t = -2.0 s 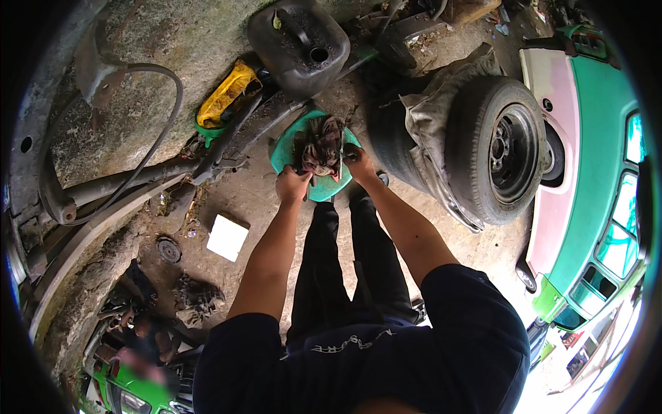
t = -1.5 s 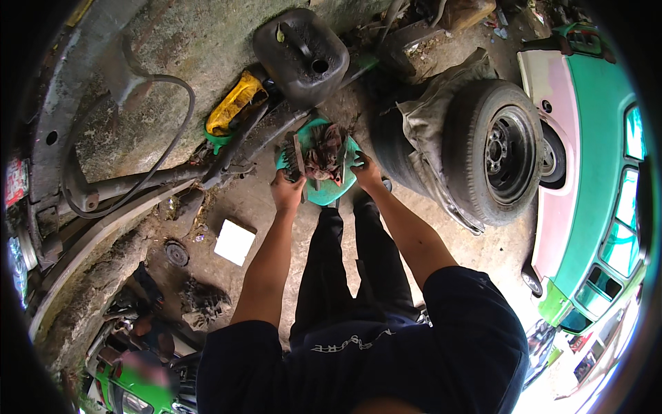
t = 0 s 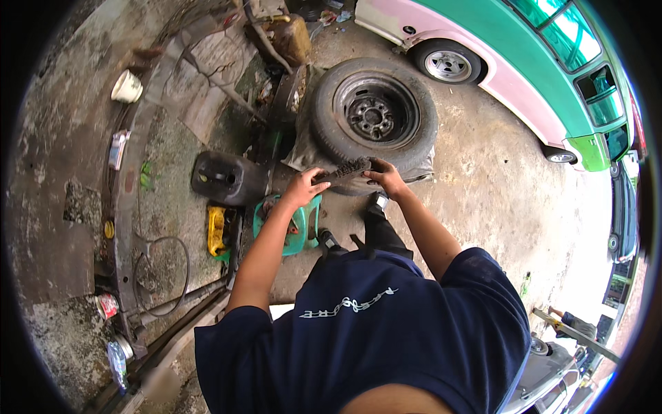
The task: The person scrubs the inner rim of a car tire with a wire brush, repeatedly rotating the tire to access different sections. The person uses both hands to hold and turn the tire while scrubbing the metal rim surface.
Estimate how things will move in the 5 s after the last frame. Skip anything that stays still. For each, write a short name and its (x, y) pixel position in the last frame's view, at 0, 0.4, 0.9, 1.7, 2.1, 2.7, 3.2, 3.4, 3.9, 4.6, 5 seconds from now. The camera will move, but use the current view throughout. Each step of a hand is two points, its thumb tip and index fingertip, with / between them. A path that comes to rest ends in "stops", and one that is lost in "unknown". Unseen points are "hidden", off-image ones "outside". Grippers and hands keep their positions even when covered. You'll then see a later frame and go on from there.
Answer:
wooden-handled wire brush: (343, 170) (381, 127) (382, 122) (361, 110) (361, 108) (350, 120) (350, 125) (352, 116) (356, 134) stops
left hand: (329, 184)/(322, 171) (363, 140)/(359, 135) (335, 113)/(319, 100) (322, 111)/(318, 97) stops
right hand: (366, 171)/(365, 158) (399, 121)/(393, 116) (390, 113)/(380, 113) (365, 106)/(364, 105) (358, 107)/(362, 109) (350, 119)/(355, 116) (348, 124)/(354, 120) (351, 122)/(356, 116) (356, 133)/(356, 125) (359, 135)/(357, 129) (360, 138)/(360, 130)

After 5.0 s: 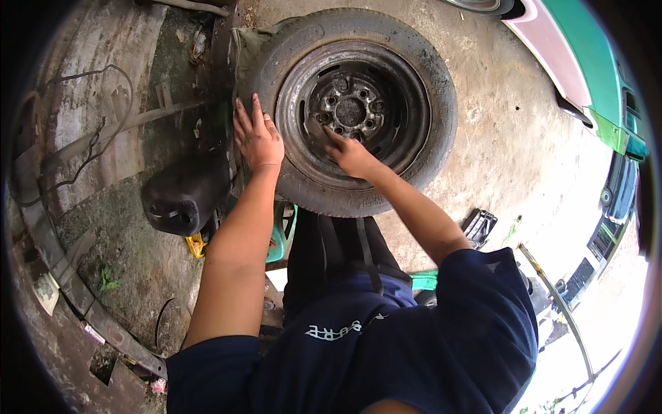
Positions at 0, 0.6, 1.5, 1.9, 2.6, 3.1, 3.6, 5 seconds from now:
wooden-handled wire brush: (323, 138) (324, 159) (312, 144) (306, 120) (311, 94) (322, 79) (324, 76) (349, 78)
right hand: (332, 153)/(330, 130) (333, 175)/(322, 146) (315, 162)/(316, 130) (309, 140)/(315, 110) (311, 113)/(324, 87) (318, 104)/(333, 75) (337, 102)/(330, 72) (357, 105)/(353, 74)

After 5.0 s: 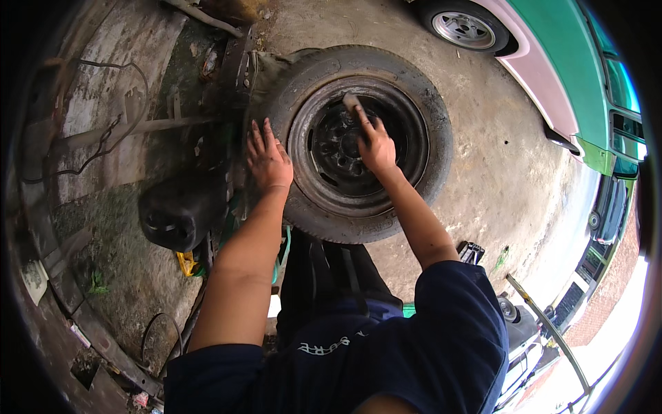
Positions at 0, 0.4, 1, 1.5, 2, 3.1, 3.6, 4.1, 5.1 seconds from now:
wooden-handled wire brush: (356, 112) (358, 102) (413, 129) (419, 145) (423, 144) (415, 133) (417, 121) (404, 122) (400, 113)
right hand: (361, 138)/(361, 109) (391, 121)/(364, 99) (430, 145)/(409, 119) (436, 158)/(414, 132) (433, 159)/(413, 138) (425, 156)/(414, 128) (425, 148)/(417, 119) (417, 148)/(406, 121) (406, 136)/(400, 110)

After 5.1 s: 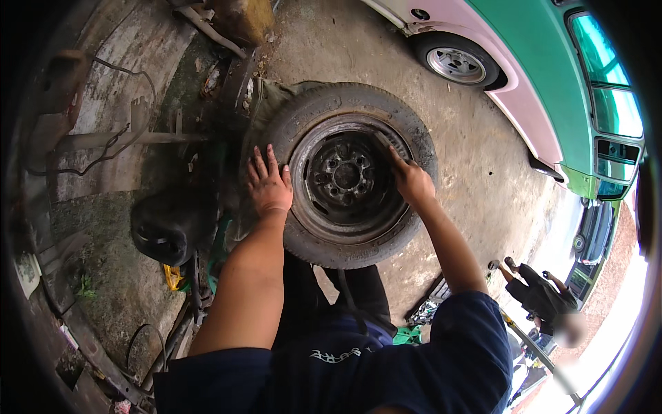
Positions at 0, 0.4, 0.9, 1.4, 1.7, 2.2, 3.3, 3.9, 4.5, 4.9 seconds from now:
wooden-handled wire brush: (391, 149) (396, 171) (389, 168) (378, 185) (392, 174) (393, 166) (389, 184) (400, 167) (359, 135) (358, 133)
right hand: (395, 170)/(391, 146) (402, 189)/(396, 163) (394, 183)/(389, 159) (390, 196)/(383, 174) (397, 189)/(394, 167) (397, 179)/(398, 159) (398, 197)/(394, 174) (406, 186)/(401, 163) (388, 149)/(365, 131) (375, 152)/(361, 130)

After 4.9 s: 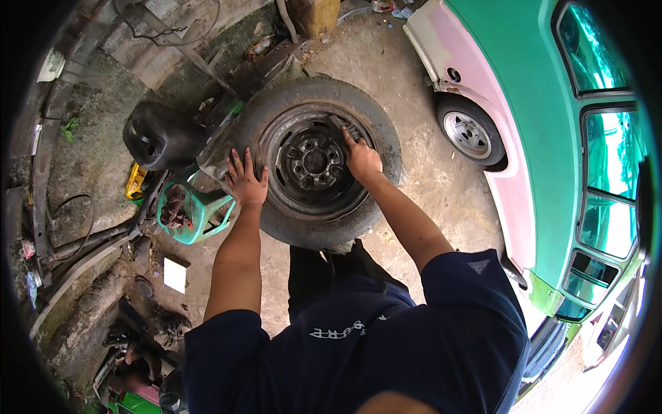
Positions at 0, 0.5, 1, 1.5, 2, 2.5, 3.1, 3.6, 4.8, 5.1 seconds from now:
wooden-handled wire brush: (342, 130) (332, 128) (326, 132) (334, 126) (345, 130) (352, 124) (341, 120) (342, 120) (332, 144) (332, 145)
right hand: (349, 153)/(346, 129) (346, 149)/(340, 126) (340, 150)/(333, 128) (347, 146)/(343, 124) (351, 150)/(351, 128) (357, 147)/(357, 124) (354, 143)/(350, 120) (353, 142)/(350, 120) (351, 158)/(351, 139) (349, 160)/(351, 142)

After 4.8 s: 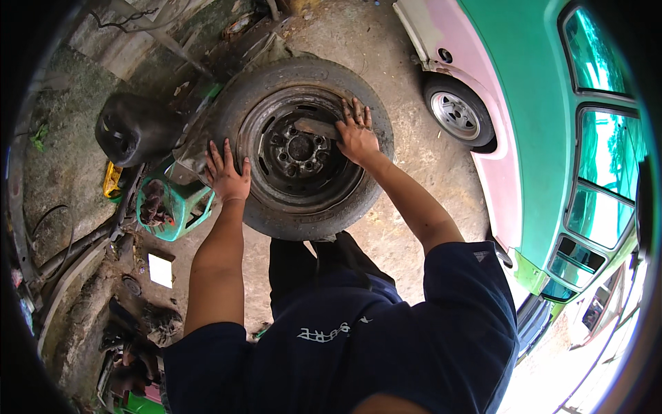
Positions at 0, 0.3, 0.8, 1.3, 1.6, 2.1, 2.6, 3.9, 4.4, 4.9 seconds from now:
wooden-handled wire brush: (319, 128) (318, 129) (319, 116) (324, 133) (319, 119) (317, 118) (319, 121) (318, 109) (322, 115) (344, 132)
right hand: (339, 143)/(339, 123) (337, 145)/(339, 126) (331, 136)/(336, 116) (338, 152)/(342, 132) (335, 139)/(339, 119) (334, 137)/(338, 118) (336, 140)/(339, 120) (330, 133)/(336, 112) (337, 136)/(343, 117) (343, 157)/(362, 138)

